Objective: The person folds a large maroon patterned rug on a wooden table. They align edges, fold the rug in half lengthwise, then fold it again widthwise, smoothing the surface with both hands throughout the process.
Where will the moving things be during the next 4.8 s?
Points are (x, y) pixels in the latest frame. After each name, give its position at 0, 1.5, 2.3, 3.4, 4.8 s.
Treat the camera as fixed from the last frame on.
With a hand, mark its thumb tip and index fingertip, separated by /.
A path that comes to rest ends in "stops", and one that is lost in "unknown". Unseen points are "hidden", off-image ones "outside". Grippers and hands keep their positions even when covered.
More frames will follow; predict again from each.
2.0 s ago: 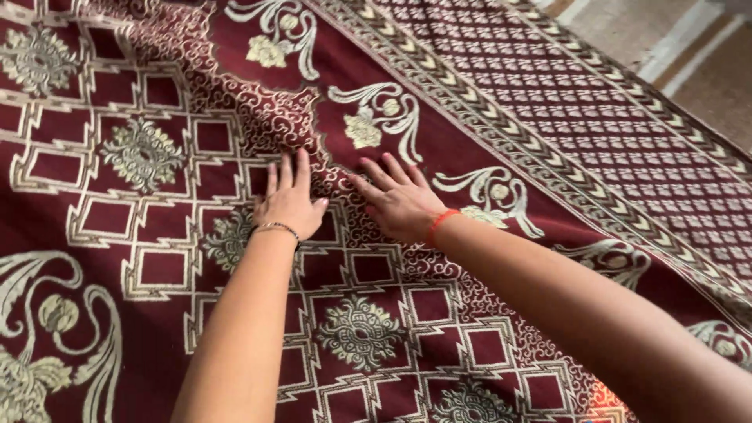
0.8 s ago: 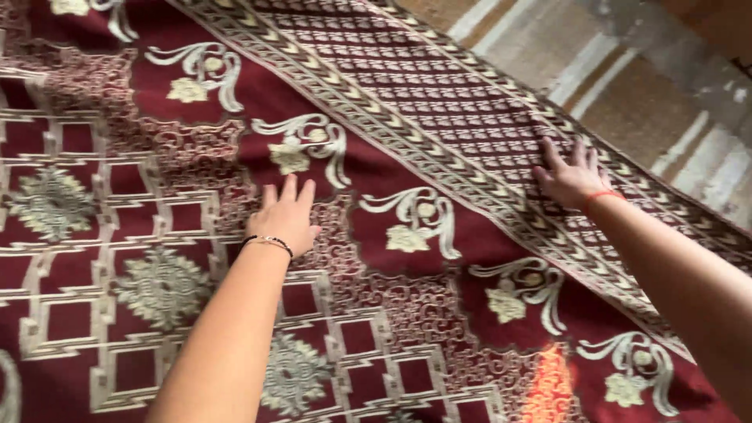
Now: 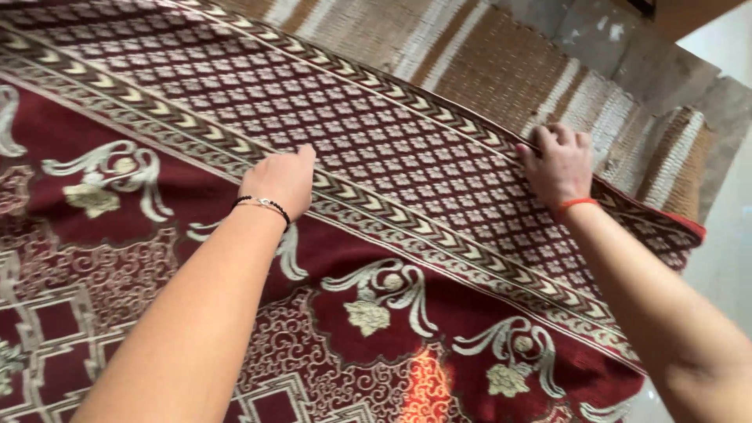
large maroon patterned rug: (341, 258) (393, 224) (422, 231) (422, 227) (365, 207)
left hand: (297, 181)/(299, 167) (436, 129)/(441, 118) (435, 106)/(429, 90) (448, 140)/(448, 114) (337, 71)/(334, 49)
right hand: (521, 147)/(535, 132) (597, 187)/(594, 173) (648, 196)/(638, 192) (595, 181)/(597, 191) (485, 105)/(496, 102)

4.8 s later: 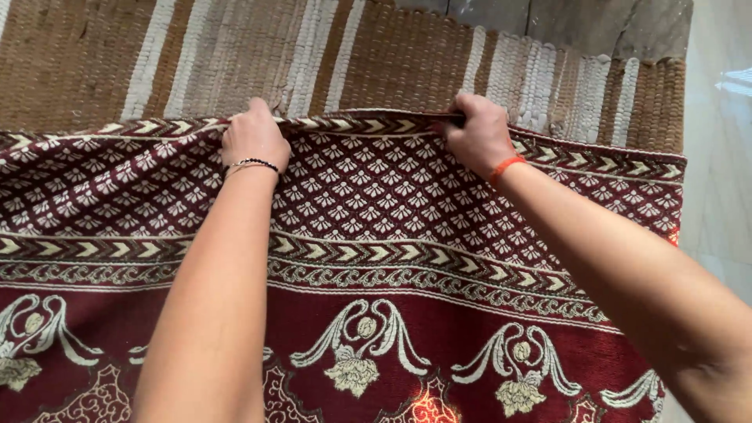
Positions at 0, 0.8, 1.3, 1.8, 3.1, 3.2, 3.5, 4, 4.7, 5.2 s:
large maroon patterned rug: (347, 276) (345, 278) (298, 313) (225, 349) (78, 367) (77, 366) (80, 367) (80, 374) (82, 378) (110, 356)
left hand: (271, 144)/(261, 121) (361, 201)/(348, 149) (262, 229)/(261, 213) (125, 306)/(118, 279) outside outside outside outside (45, 290)/outside (66, 286)/(44, 249)
right hand: (439, 128)/(449, 121) (544, 135)/(568, 92) (360, 282)/(335, 241) (419, 188)/(429, 145) (217, 196)/(233, 177) (187, 180)/(210, 147) (153, 221)/(172, 197) (166, 172)/(176, 160) (169, 250)/(134, 213) (203, 254)/(177, 208)

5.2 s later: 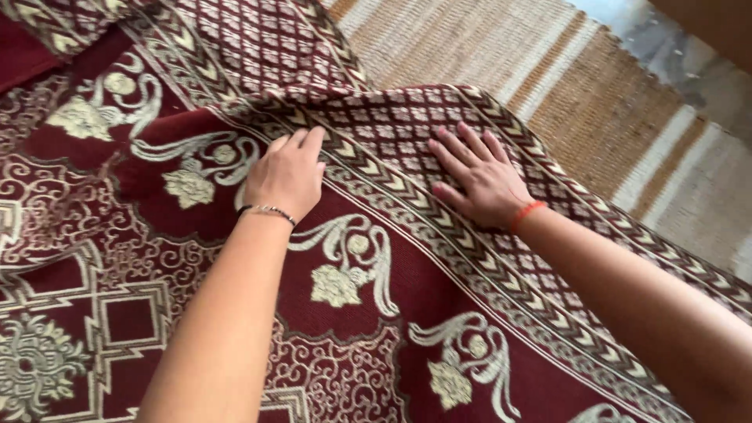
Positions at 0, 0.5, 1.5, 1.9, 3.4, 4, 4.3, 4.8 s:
large maroon patterned rug: (323, 241) (346, 256) (296, 282) (277, 293) (268, 304) (256, 310) stops
left hand: (321, 168)/(321, 130) (340, 182)/(345, 164) (222, 256)/(213, 179) (261, 297)/(199, 209) (218, 279)/(223, 262) (183, 298)/(166, 270) (187, 297)/(176, 272) (176, 296)/(172, 273)
right hand: (431, 192)/(427, 145) (510, 175)/(518, 156) (369, 240)/(345, 189) (399, 209)/(407, 151) (411, 158)/(435, 122) (404, 163)/(404, 97) (322, 371)/(281, 352) (368, 184)/(368, 123)

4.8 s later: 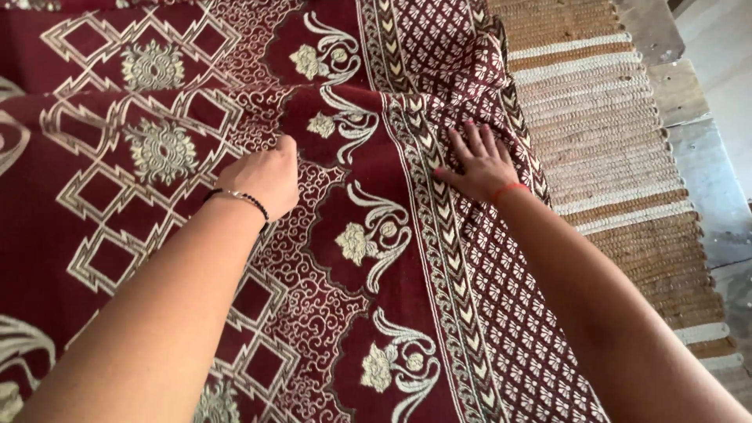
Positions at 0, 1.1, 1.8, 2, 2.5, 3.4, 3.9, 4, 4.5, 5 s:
large maroon patterned rug: (305, 223) (344, 235) (332, 232) (330, 234) (332, 224) (331, 218) (358, 250) (361, 254) (343, 233) (316, 214)
left hand: (272, 176)/(272, 161) (271, 132)/(279, 131) (310, 140)/(315, 85) (335, 134)/(337, 84) (351, 124)/(353, 105) (359, 122)/(392, 92) (374, 179)/(399, 144) (371, 178)/(397, 144) (329, 130)/(342, 117) (267, 120)/(272, 105)
right hand: (433, 171)/(449, 128) (448, 169)/(477, 137) (450, 194)/(486, 166) (445, 192)/(489, 172) (446, 193)/(462, 197) (373, 269)/(344, 233) (528, 272)/(541, 251) (529, 279)/(537, 264) (478, 232)/(474, 197) (410, 201)/(415, 157)

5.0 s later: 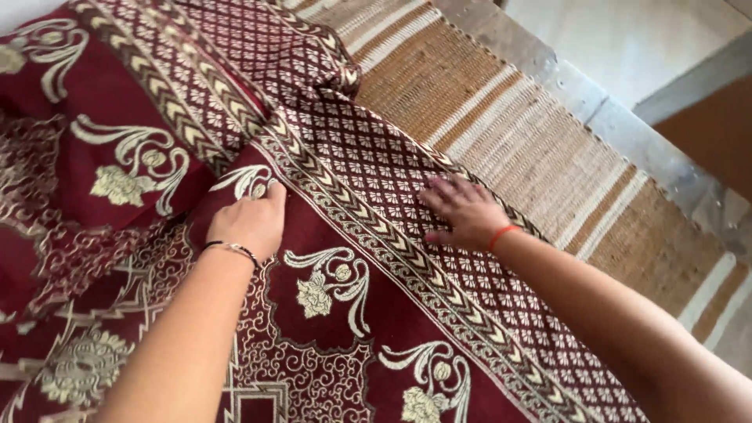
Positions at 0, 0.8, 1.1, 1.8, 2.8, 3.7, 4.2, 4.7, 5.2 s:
large maroon patterned rug: (335, 282) (299, 290) (306, 297) (331, 338) (299, 360) stops
maroon patterned pillow: (94, 159) (94, 159) (94, 159) (94, 159) (31, 240) outside (134, 148) (386, 200) (647, 190)
left hand: (265, 212)/(265, 194) (156, 185)/(154, 169) (152, 205)/(160, 176) (167, 249)/(202, 180) outside outside outside (200, 84)/(202, 58) (227, 147)/(224, 127)
right hand: (422, 245)/(414, 199) (424, 213)/(423, 178) (419, 191)/(427, 164) (339, 220)/(338, 187) (346, 163)/(363, 148) (305, 77)/(302, 90) (623, 18)/(595, 38) (434, 141)/(443, 141) (424, 161)/(425, 142)

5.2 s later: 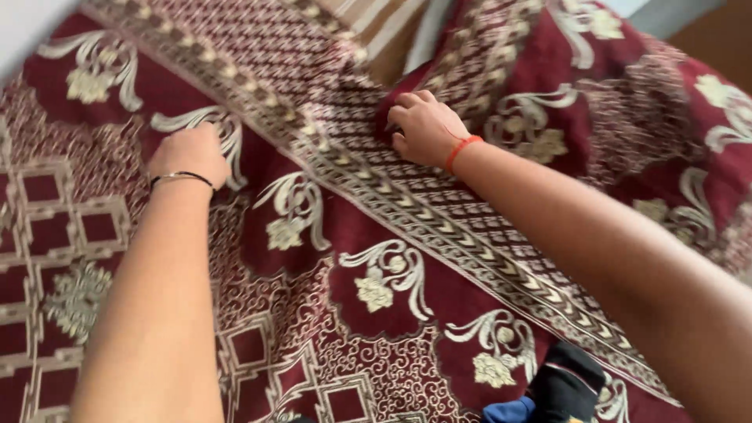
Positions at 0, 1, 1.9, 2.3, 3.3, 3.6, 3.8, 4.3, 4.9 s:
large maroon patterned rug: (311, 241) (296, 256) (267, 264) (245, 244) (226, 234) (239, 225) (250, 224) stops
maroon patterned pillow: (611, 135) (611, 135) (611, 135) (611, 135) (611, 135) (611, 135) (611, 135) (578, 155) (535, 190)
left hand: (213, 160)/(206, 141) (225, 207)/(199, 203) (116, 212)/(93, 199) (112, 215)/(96, 216) (170, 163)/(155, 158) (193, 157)/(184, 146) (203, 146)/(195, 135) (233, 134)/(227, 119) (217, 109)/(215, 90)
right hand: (398, 138)/(396, 120) (358, 154)/(363, 114) (308, 123)/(304, 112) (282, 107)/(282, 63) (396, 209)/(363, 184) (410, 85)/(402, 51) (379, 116)/(377, 97) (409, 69)/(413, 58) (462, 38)/(469, 36)

